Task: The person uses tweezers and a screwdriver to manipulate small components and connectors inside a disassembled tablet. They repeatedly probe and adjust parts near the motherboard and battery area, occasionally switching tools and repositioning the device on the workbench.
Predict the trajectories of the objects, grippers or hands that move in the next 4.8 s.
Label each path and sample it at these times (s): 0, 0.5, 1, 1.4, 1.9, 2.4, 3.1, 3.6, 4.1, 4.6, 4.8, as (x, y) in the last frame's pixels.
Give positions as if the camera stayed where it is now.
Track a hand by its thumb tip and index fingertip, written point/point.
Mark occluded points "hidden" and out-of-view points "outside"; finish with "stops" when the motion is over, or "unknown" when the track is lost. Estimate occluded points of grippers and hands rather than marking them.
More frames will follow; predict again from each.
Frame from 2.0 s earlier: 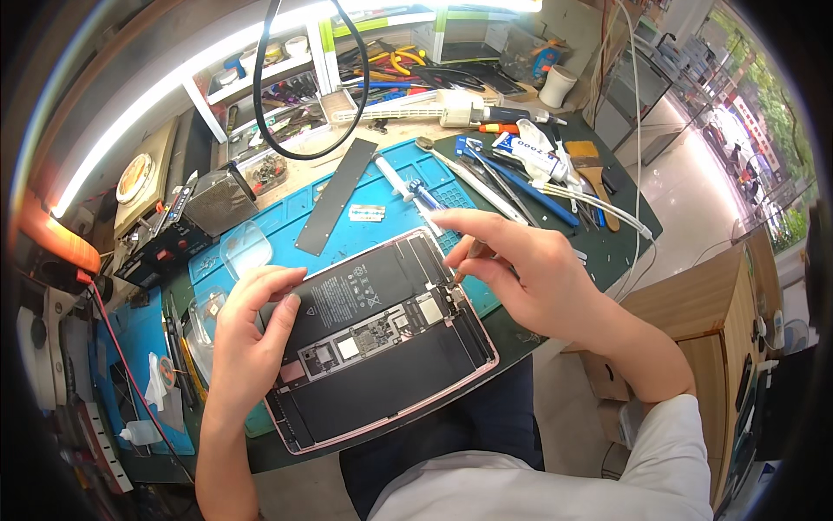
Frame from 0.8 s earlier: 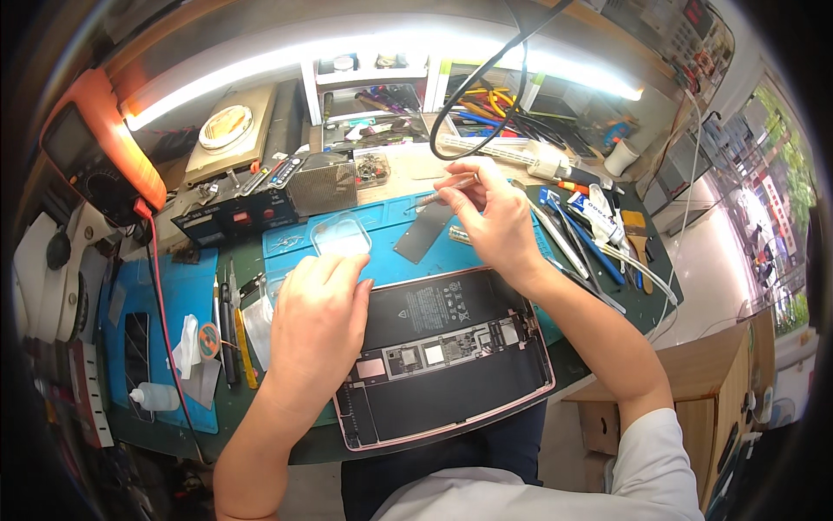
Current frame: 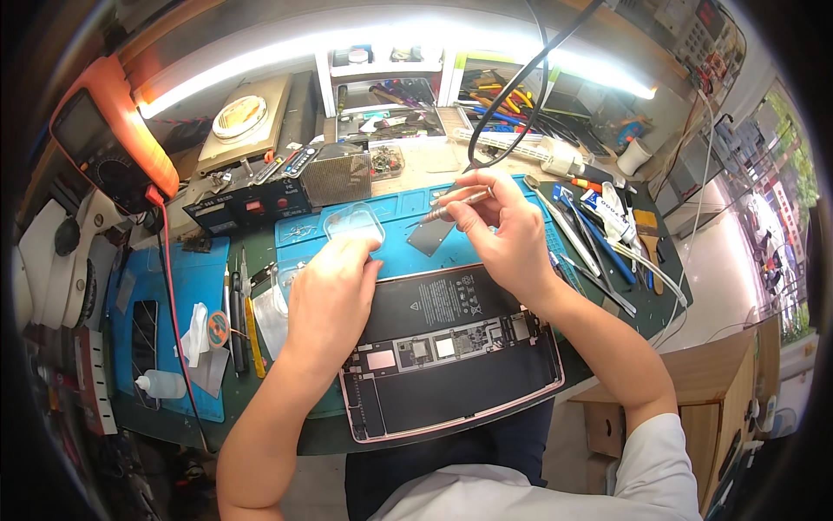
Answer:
silver precision screwdriver: (452, 208) (454, 196) (457, 193) (464, 190) (475, 188) (455, 217) (440, 223) (440, 223) (452, 212) (309, 147) (289, 132)
left hand: (374, 266)/(372, 249) (377, 267)/(376, 249) (376, 261)/(375, 248) (404, 209)/(396, 204) (399, 206)/(387, 205) (384, 242)/(380, 237) (373, 249)/(373, 236) (372, 251)/(373, 239) (391, 247)/(388, 237) (397, 232)/(396, 229) (403, 235)/(404, 211)
right hand: (453, 207)/(458, 183) (456, 194)/(460, 176) (460, 193)/(465, 178) (473, 187)/(479, 173) (483, 182)/(488, 169) (458, 211)/(460, 195) (441, 223)/(442, 203) (442, 222)/(444, 203) (460, 207)/(463, 187) (327, 147)/(330, 129) (290, 137)/(295, 123)

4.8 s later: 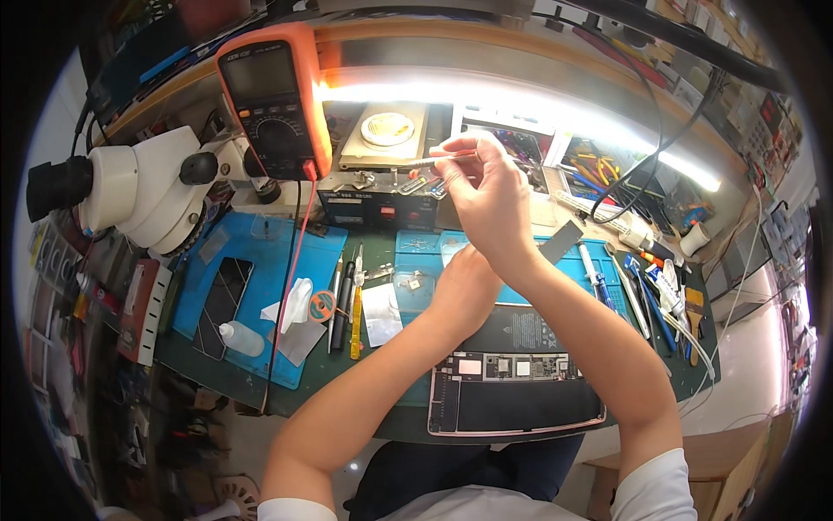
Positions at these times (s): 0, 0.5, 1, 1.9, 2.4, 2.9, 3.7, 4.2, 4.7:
silver precision screwdriver: (440, 159) (439, 166) (437, 166) (565, 254) (587, 277) (620, 306) (647, 324) (632, 350) (626, 355)
left hand: (502, 270)/(506, 250) (498, 272)/(505, 257) (486, 267)/(492, 251) (508, 263)/(502, 242) (524, 281)/(520, 265) (540, 303)/(542, 293) (593, 337)/(589, 322) (574, 367)/(596, 360) (574, 368)/(593, 363)
right hand: (441, 164)/(446, 153) (445, 166)/(449, 160) (437, 165)/(439, 160) (573, 252)/(577, 225) (590, 278)/(600, 243) (621, 307)/(635, 269) (646, 326)/(661, 283) (626, 354)/(641, 312) (621, 358)/(629, 321)

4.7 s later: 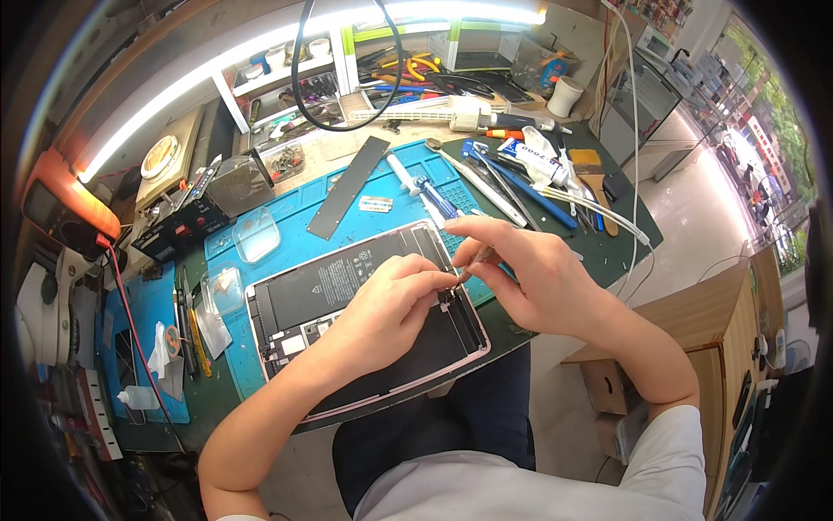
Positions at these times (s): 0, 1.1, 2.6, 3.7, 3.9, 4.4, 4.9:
silver precision screwdriver: (474, 264) (473, 257) (472, 242) (340, 188) (331, 197) (335, 195) (338, 191)
left hand: (431, 299)/(453, 284) (307, 216)/(321, 202) (267, 230)/(277, 215) (283, 241)/(278, 227) (295, 246)/(288, 233) (300, 242)/(298, 234) (296, 236)/(296, 226)
right hand: (476, 269)/(452, 222) (469, 268)/(446, 203) (474, 240)/(460, 173) (338, 183)/(341, 153) (331, 194)/(334, 157) (336, 191)/(338, 151) (340, 186)/(345, 145)

